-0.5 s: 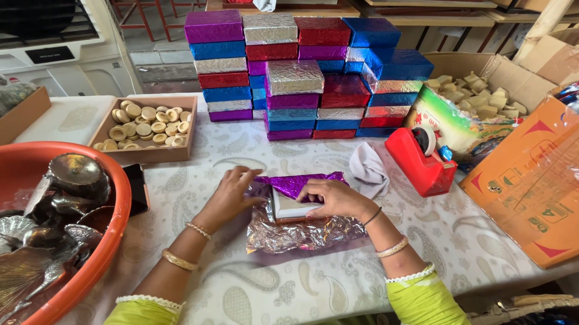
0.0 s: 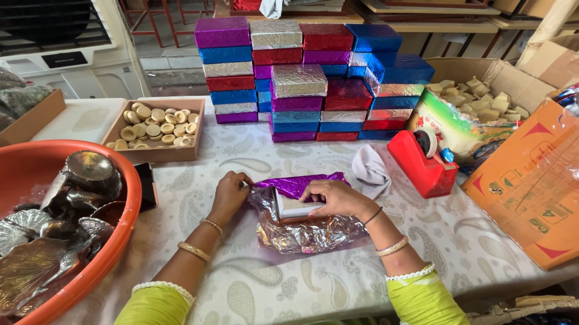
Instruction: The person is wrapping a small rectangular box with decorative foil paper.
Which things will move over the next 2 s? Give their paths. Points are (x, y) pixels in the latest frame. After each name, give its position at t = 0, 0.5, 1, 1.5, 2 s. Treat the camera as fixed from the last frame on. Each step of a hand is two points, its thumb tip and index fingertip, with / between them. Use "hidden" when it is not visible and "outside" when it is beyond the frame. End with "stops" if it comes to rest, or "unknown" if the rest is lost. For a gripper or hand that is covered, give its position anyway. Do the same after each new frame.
purple and silver foil sheet: (306, 213) (308, 213) (306, 212) (299, 215) (298, 202)
left hand: (248, 189)/(251, 182) (277, 195)/(281, 178) (293, 220)/(303, 203) (293, 221)/(303, 205) (295, 221)/(303, 208)
right hand: (311, 218)/(303, 200) (313, 218)/(305, 201) (349, 163)/(340, 170) (326, 265)/(317, 239) (319, 229)/(318, 224)

